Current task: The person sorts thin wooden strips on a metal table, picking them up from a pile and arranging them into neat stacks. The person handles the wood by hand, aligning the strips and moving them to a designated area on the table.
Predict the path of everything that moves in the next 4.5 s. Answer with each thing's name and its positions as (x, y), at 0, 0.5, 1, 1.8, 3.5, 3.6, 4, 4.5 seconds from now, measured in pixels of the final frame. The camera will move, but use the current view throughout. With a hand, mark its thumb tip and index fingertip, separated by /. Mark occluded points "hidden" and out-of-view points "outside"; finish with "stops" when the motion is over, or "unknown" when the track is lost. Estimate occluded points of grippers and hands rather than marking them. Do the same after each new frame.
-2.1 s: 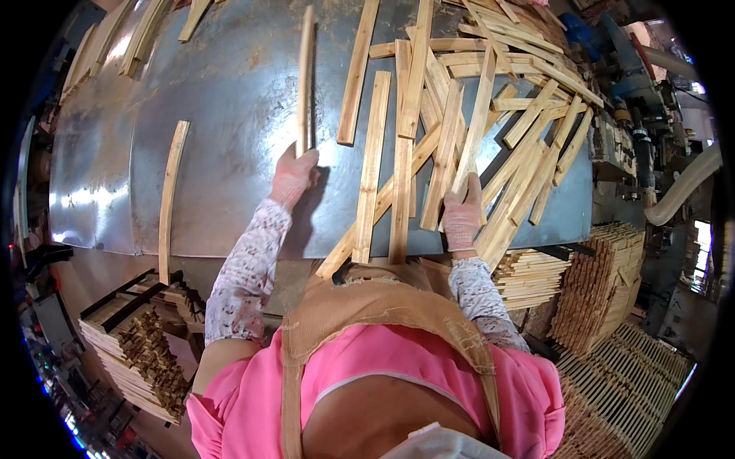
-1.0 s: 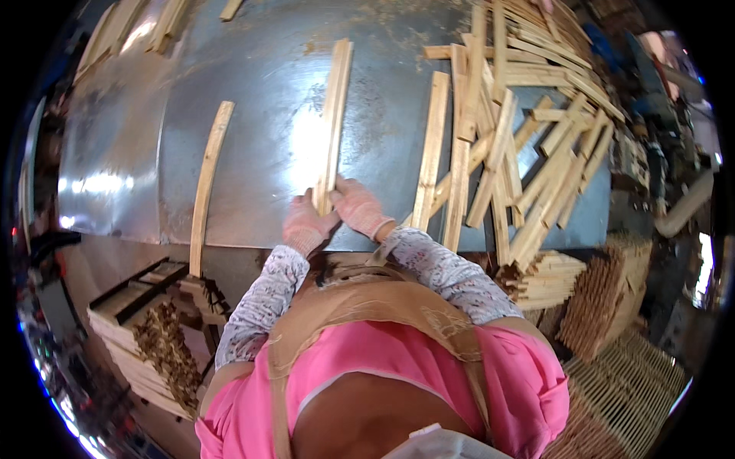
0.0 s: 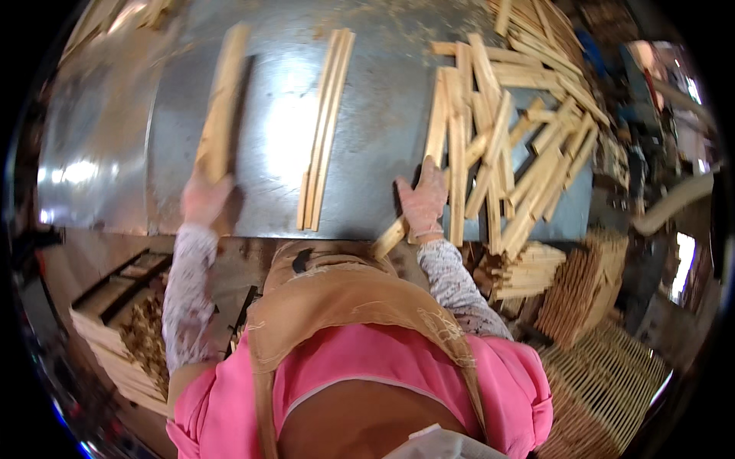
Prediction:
knotty wooden strip: (225, 101) (212, 152) (217, 147) stops
pale wooden strip: (435, 132) (345, 141) (321, 137) (321, 137) hidden hidden hidden hidden
curved wooden strip: (210, 126) (196, 152) (193, 185) stops
long wooden strip: (431, 195) (431, 195) (431, 195) (439, 179) (435, 139) (435, 138) (422, 96) (372, 94)
tan wooden strip: (457, 158) (457, 158) (442, 134) hidden hidden hidden hidden hidden
thin wooden strip: hidden hidden hidden hidden (454, 138) (443, 133) (394, 92) (355, 90)
bunch of wooden strips: hidden hidden hidden hidden (494, 124) (494, 124) (494, 124) (461, 116)
left hand: (229, 174)/(206, 156) (200, 218)/(180, 195) (259, 203)/(234, 176) (408, 203)/(397, 186) (405, 173)/(400, 164) (403, 173)/(398, 162) (361, 176)/(341, 146) (329, 147)/(340, 144)
right hand: (393, 180)/(421, 156) (337, 166)/(355, 149) (452, 205)/(471, 188) (423, 179)/(442, 165) (456, 201)/(466, 187) (445, 198)/(455, 184) (360, 184)/(361, 166) (453, 143)/(469, 126)

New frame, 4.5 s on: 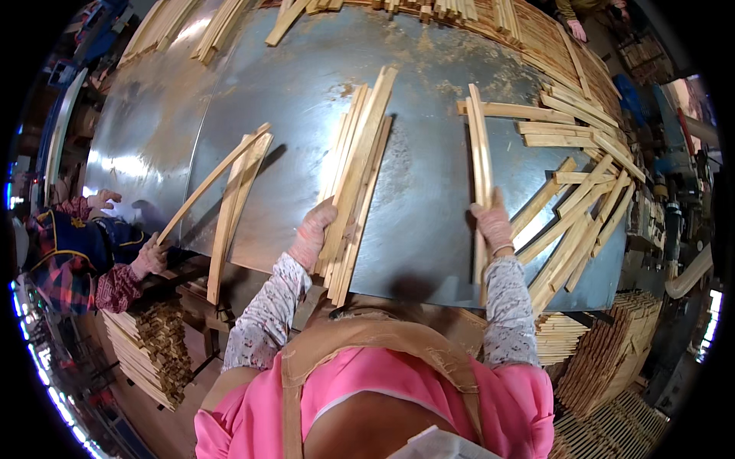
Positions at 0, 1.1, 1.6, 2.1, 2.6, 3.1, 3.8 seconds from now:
bunch of wooden strips: (481, 178) (378, 202) (454, 204) (597, 291) (560, 342) hidden hidden
thin wooden strip: hidden hidden (389, 132) (593, 288) hidden hidden hidden
left hand: (335, 207)/(351, 204) (323, 209)/(309, 187) (347, 203)/(338, 176) (554, 314)/(566, 298) (526, 346)/(533, 333) (524, 332)/(527, 315) (498, 251)/(500, 230)
right hand: (471, 206)/(490, 188) (365, 212)/(376, 200) (445, 232)/(453, 208) (572, 303)/(575, 294) (559, 339)/(555, 345) (557, 330)/(559, 332) (557, 252)/(574, 250)

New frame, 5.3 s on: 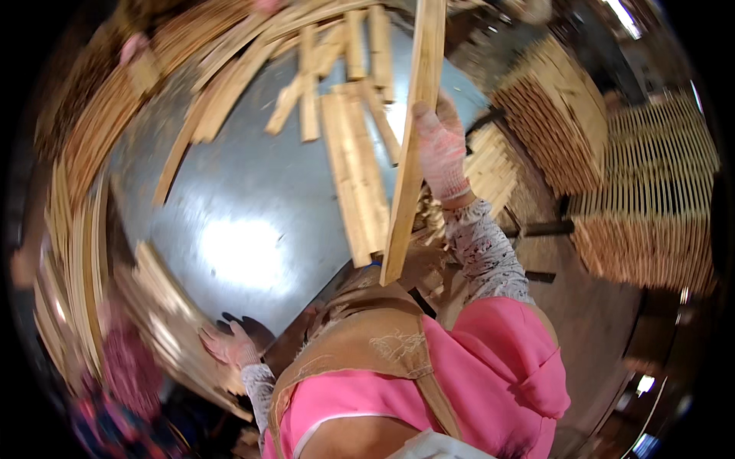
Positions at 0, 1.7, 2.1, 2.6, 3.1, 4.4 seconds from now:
knotty wooden strip: (156, 346) (156, 346) (156, 346) (156, 346) (196, 344) (163, 364)
curved wooden strip: (184, 380) (184, 380) (184, 380) (184, 380) (186, 378) (160, 392)
bunch of long wooden strips: (355, 174) (237, 258) (208, 297) (173, 312) hidden hidden
knotty wooden strip: hidden hidden hidden hidden (197, 284) (209, 275)
left hand: (227, 323)/(200, 322) (239, 295)/(245, 284) (237, 336)/(222, 331) (228, 347)/(204, 339) (203, 396)/(198, 392) (202, 406)/(188, 416)
right hand: (410, 104)/(416, 88) (234, 263)/(239, 266) (209, 310)/(221, 270) (183, 335)/(179, 296) (201, 305)/(197, 268) (254, 313)/(252, 281)

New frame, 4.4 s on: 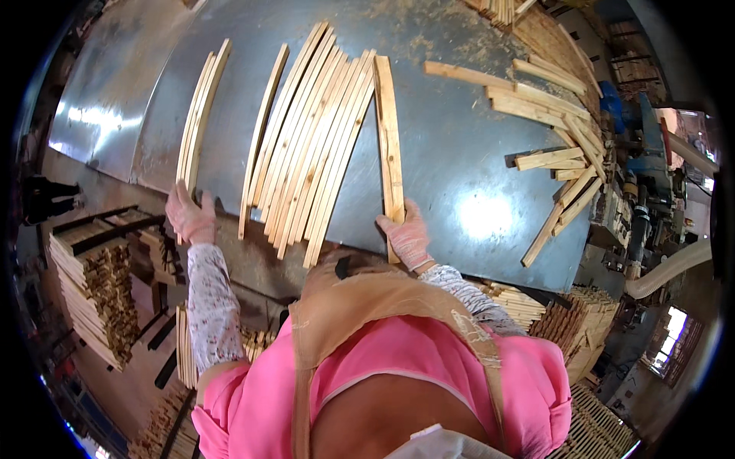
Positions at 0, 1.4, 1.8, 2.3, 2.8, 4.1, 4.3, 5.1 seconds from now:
pair of wooden strips: (549, 160) (591, 205) (582, 202) (577, 200) (549, 208) (472, 176) (431, 168) (370, 172)
pair of pale wooden strips: hidden (586, 213) (592, 210) (574, 223) (521, 211) (461, 179) (427, 171) (381, 167)
left hand: (204, 194)/(180, 181) (509, 206)/(502, 184) (517, 223)/(525, 192) (517, 200)/(509, 198) (496, 227)/(488, 208) (411, 229)/(400, 203) (392, 252)/(370, 223) (334, 271)/(320, 266)
right hand: (380, 216)/(402, 200) (524, 227)/(539, 219) (566, 207)/(575, 213) (563, 224)/(568, 229) (496, 241)/(486, 234) (427, 214)/(455, 194) (401, 216)/(419, 191) (370, 192)/(381, 172)

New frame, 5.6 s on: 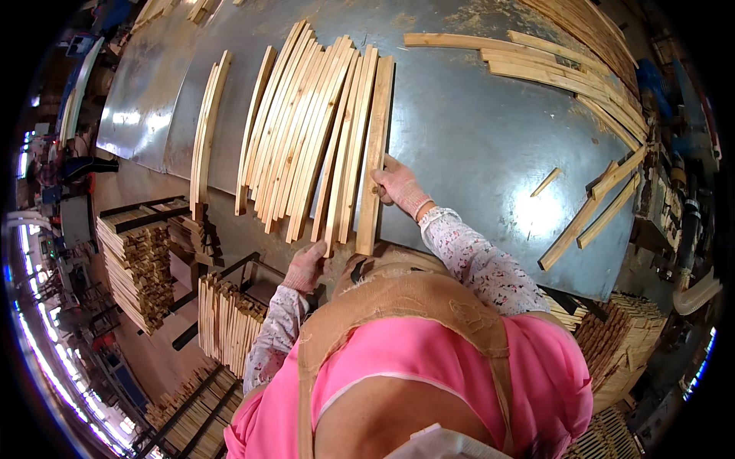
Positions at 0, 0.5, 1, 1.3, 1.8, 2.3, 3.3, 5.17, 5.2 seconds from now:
pair of pale wooden strips: (374, 155) (431, 156) (524, 167) (486, 162) (475, 150) (318, 96) hidden hidden hidden
broad wooden strip: hidden (359, 129) (429, 143) (445, 135) (565, 187) (528, 134) (514, 313) hidden hidden
left hand: (321, 243)/(327, 245) (345, 223)/(358, 216) (400, 202)/(403, 195) (431, 202)/(430, 192) (465, 211)/(451, 175) (309, 153)/(288, 146) (368, 123)/(360, 92) (359, 165)/(346, 136) (365, 165)/(351, 136)
right hand: (375, 174)/(376, 160) (435, 172)/(433, 157) (538, 152)/(533, 146) (483, 171)/(488, 148) (540, 219)/(555, 211) (512, 194)/(529, 178) (513, 317)/(512, 318) (434, 166)/(445, 148) (471, 162)/(480, 148)

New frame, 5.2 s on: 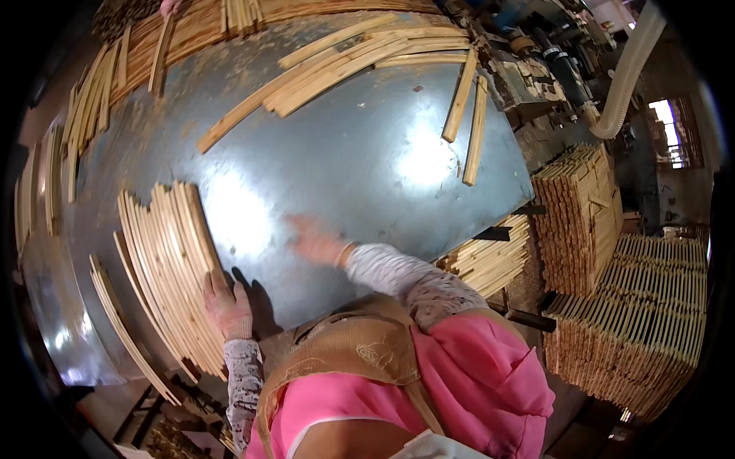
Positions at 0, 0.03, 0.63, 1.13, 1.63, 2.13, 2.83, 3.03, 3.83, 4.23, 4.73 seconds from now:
pair of short wooden strips: (470, 115) (470, 115) (485, 115) (479, 121) (272, 210) (344, 204) (340, 196) stops
bunch of knotty wooden strips: (333, 71) (333, 71) (365, 64) (366, 104) (258, 223) (255, 259) (185, 258) (164, 264) (164, 266) (133, 320) (140, 332)
long pale wooden strip: hidden hidden (215, 124) (215, 124) (215, 124) (215, 124) (216, 152) (154, 88) hidden hidden hidden
left hand: (237, 285)/(213, 270) (241, 282)/(216, 267) (319, 118)/(298, 84) (352, 149)/(352, 140) (276, 254)/(282, 240) (269, 275)/(280, 269) (210, 286)/(222, 276) (180, 286)/(203, 269) (186, 297)/(191, 283) (159, 348)/(146, 346) (160, 297)/(143, 290)
right hand: (288, 243)/(288, 219) (313, 214)/(315, 194) (469, 171)/(482, 160) (458, 171)/(466, 160) (301, 265)/(298, 229) (359, 257)/(375, 226) (240, 219)/(236, 209) (161, 124)/(168, 118) (205, 229)/(211, 216) (221, 270)/(234, 245) (207, 249)/(226, 228)

